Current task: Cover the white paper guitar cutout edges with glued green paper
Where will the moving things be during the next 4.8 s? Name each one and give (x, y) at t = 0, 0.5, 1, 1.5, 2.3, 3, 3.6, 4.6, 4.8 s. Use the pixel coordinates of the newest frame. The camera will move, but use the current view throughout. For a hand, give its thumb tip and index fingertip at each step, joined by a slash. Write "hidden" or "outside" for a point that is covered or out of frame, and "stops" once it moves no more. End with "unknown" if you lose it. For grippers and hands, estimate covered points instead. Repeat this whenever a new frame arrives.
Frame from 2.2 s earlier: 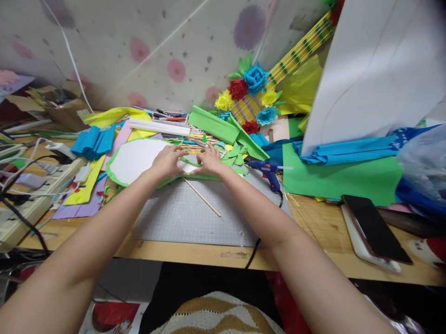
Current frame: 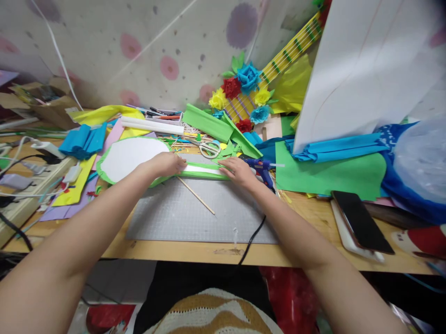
left hand: (177, 173)/(185, 170) (177, 172)/(186, 168) (194, 177)/(193, 157) (211, 178)/(210, 164) (206, 177)/(206, 163) (199, 166)/(201, 164) (209, 164)/(207, 165) (208, 171)/(208, 164) (202, 161)/(203, 162)
right hand: (218, 170)/(216, 165) (224, 176)/(227, 177) (224, 175)/(225, 176) (225, 175)/(225, 175) (259, 181)/(267, 181) (252, 170)/(256, 168) (254, 171)/(258, 171) (253, 173)/(259, 173) (254, 172)/(264, 166)

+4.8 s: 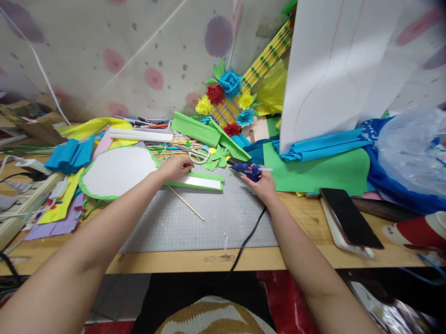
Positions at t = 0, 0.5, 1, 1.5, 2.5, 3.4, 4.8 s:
white paper guitar cutout with green edging: (132, 171) (132, 171) (132, 167) (140, 87) (124, 104) (121, 136) (123, 142)
left hand: (191, 168)/(192, 169) (188, 191)/(193, 173) (186, 189)/(192, 174) (184, 177)/(184, 172) (186, 177)/(185, 171) (171, 170)/(170, 172) (173, 172)/(171, 175)
right hand: (242, 176)/(252, 169) (221, 184)/(224, 170) (202, 192)/(203, 171) (197, 178)/(207, 159) (183, 188)/(191, 168) (184, 196)/(181, 175) (184, 196)/(179, 178)

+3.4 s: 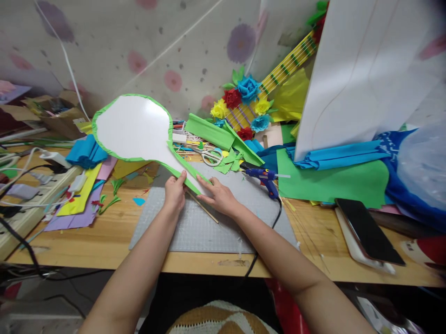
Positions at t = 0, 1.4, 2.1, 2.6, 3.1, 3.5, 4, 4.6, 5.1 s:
white paper guitar cutout with green edging: (144, 134) (145, 140) (158, 157) stops
dark blue hot glue gun: (264, 176) (264, 176) (264, 176) (264, 176) (264, 177) (265, 169) (213, 162) (202, 161) (200, 160)
left hand: (189, 170)/(186, 172) (191, 173)/(187, 175) (189, 175)/(188, 183) (185, 179)/(185, 172) (185, 179)/(184, 174) (167, 179)/(176, 171) (184, 180)/(187, 177) (177, 180)/(178, 182) (178, 181)/(178, 182)
right hand: (199, 196)/(196, 176) (198, 196)/(194, 179) (215, 192)/(211, 173) (234, 192)/(232, 187) (257, 186)/(264, 184) (252, 175)/(254, 179) (207, 171)/(215, 175) (196, 170)/(205, 173) (195, 171)/(205, 173)

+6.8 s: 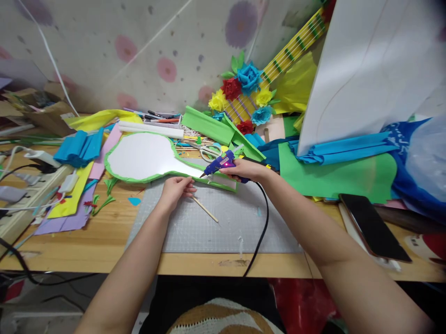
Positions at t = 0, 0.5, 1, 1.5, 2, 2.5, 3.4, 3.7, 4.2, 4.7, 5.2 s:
dark blue hot glue gun: (224, 161) (227, 163) (233, 165) (241, 166) (250, 169) (257, 174) (264, 172) stops
left hand: (194, 178)/(193, 182) (203, 178)/(200, 182) (205, 179)/(200, 182) (204, 179)/(199, 182) (204, 179)/(199, 183) (204, 179)/(200, 182) (182, 177)/(178, 157) (185, 182)/(188, 156) (187, 177)/(189, 158) (187, 174)/(189, 158) (187, 173)/(190, 159)
right hand: (218, 172)/(231, 177) (221, 173)/(235, 178) (227, 175)/(241, 178) (236, 178)/(249, 179) (244, 181)/(260, 183) (253, 185)/(268, 186) (261, 182)/(275, 177) (223, 189)/(230, 171) (215, 183)/(220, 165) (216, 181)/(217, 169) (217, 181)/(217, 170)

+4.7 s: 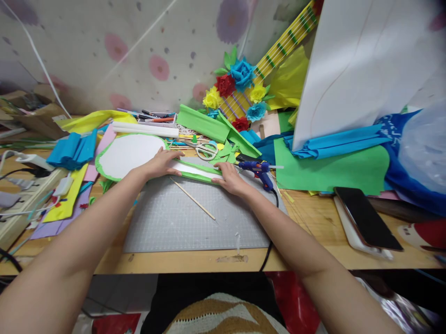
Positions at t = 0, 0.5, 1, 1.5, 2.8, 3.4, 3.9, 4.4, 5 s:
white paper guitar cutout with green edging: (142, 156) (141, 155) (141, 156) (141, 156) (145, 158) (143, 158) (140, 154) (138, 154) (144, 170)
left hand: (183, 173)/(185, 157) (183, 172)/(185, 158) (183, 173)/(185, 160) (184, 172)/(186, 160) (208, 174)/(200, 161) (195, 160)/(193, 154) (171, 169)/(171, 148) (167, 161)/(168, 153) (180, 177)/(173, 177)
right hand: (212, 179)/(213, 167) (213, 179)/(213, 168) (212, 177)/(213, 168) (195, 192)/(192, 175) (219, 198)/(213, 178) (224, 201)/(222, 176) (186, 176)/(191, 154) (173, 169)/(180, 155) (187, 171)/(191, 166)

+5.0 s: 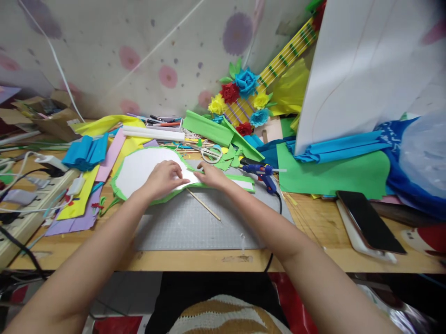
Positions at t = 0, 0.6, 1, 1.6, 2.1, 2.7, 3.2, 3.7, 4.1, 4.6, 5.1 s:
dark blue hot glue gun: (263, 172) (263, 172) (252, 168) (230, 161) (210, 166) (211, 166) (221, 158) (269, 165) (265, 171) stops
left hand: (187, 178)/(180, 179) (190, 183)/(186, 185) (189, 182)/(186, 182) (189, 187)/(185, 178) (188, 188)/(185, 178) (188, 187)/(185, 178) (188, 186)/(184, 176) stops
right hand: (194, 173)/(197, 168) (256, 198)/(264, 204) unknown

